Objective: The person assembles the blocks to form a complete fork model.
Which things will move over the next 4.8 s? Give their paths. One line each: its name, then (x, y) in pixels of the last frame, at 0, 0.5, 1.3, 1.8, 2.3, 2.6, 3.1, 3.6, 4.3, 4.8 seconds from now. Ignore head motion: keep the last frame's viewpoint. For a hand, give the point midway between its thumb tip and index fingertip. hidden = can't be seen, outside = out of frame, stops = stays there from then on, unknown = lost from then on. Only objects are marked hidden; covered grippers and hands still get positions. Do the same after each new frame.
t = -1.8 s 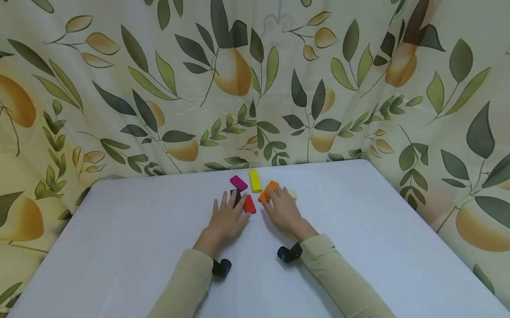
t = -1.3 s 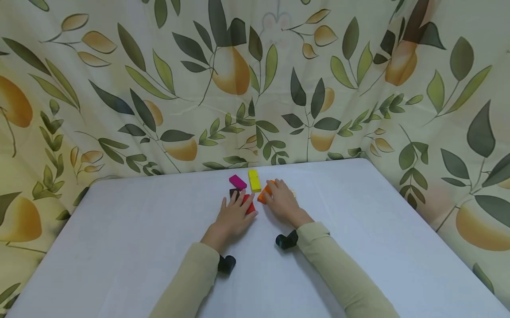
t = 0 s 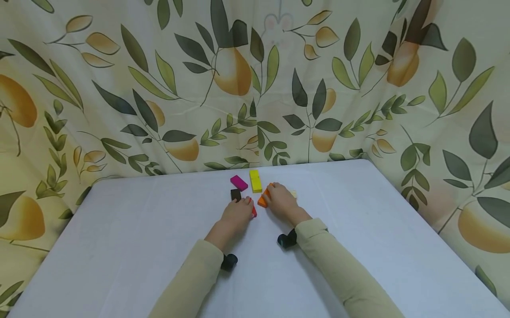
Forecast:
red block: (253, 209) (254, 215) (253, 225) (254, 232) (255, 238) (256, 243) (258, 247) (257, 249) stops
orange block: (265, 197) (263, 201) (261, 206) (260, 208) (259, 210) (259, 212) (256, 213) (254, 215) (252, 218) (252, 220)
left hand: (263, 210) (263, 215) (263, 226) (264, 233) (267, 240) (268, 244) (269, 250) (269, 253) (268, 257) unknown
right hand: (275, 193) (273, 197) (271, 201) (270, 203) (269, 206) (266, 209) (262, 211) unknown

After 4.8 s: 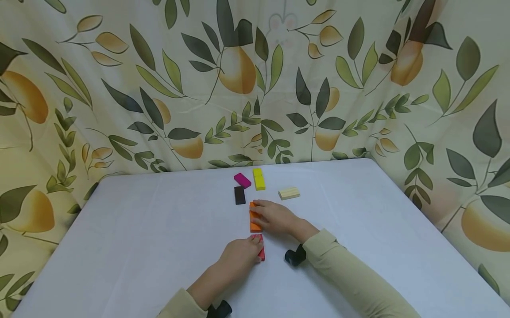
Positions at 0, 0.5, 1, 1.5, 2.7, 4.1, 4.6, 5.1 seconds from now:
right hand: (260, 216) (260, 217) (261, 219) (261, 220) (258, 206) (265, 185) (265, 190) (266, 193)

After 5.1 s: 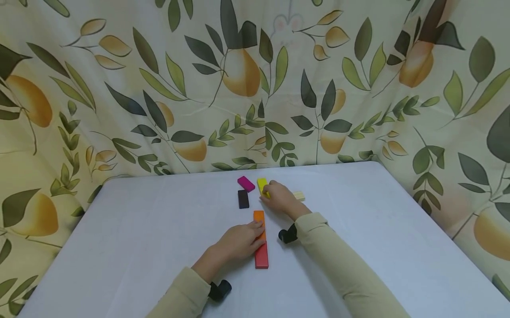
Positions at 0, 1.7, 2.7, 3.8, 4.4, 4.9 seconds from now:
yellow block: (263, 187) (261, 195) (261, 198) (259, 201) stops
right hand: (270, 197) (273, 203) (276, 203) (273, 204) (271, 205) (269, 207)

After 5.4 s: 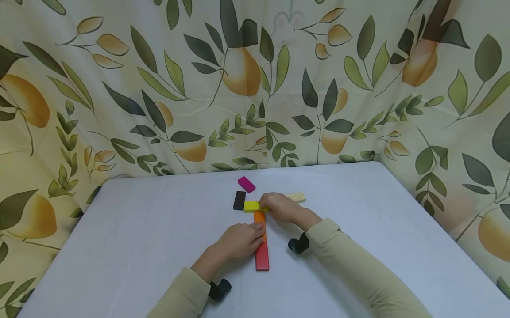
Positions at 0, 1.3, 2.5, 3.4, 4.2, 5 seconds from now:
right hand: (270, 210) (271, 213) (275, 206) (300, 201) (304, 203) (300, 202)

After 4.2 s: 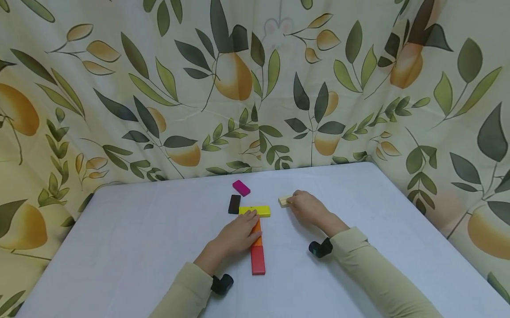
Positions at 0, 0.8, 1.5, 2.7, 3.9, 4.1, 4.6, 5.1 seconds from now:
cream wooden block: (287, 201) (285, 199) (281, 197) (271, 195) (268, 196) stops
right hand: (299, 205) (294, 204) (291, 202) (281, 202) (279, 202) stops

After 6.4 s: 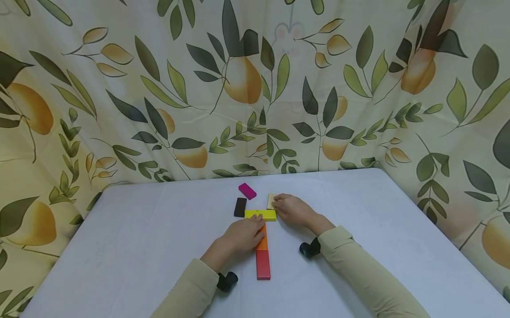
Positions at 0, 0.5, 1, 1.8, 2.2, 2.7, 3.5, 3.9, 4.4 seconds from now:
left hand: (275, 228) (275, 228) (275, 227) (275, 226) (273, 222) (263, 208) (254, 195) stops

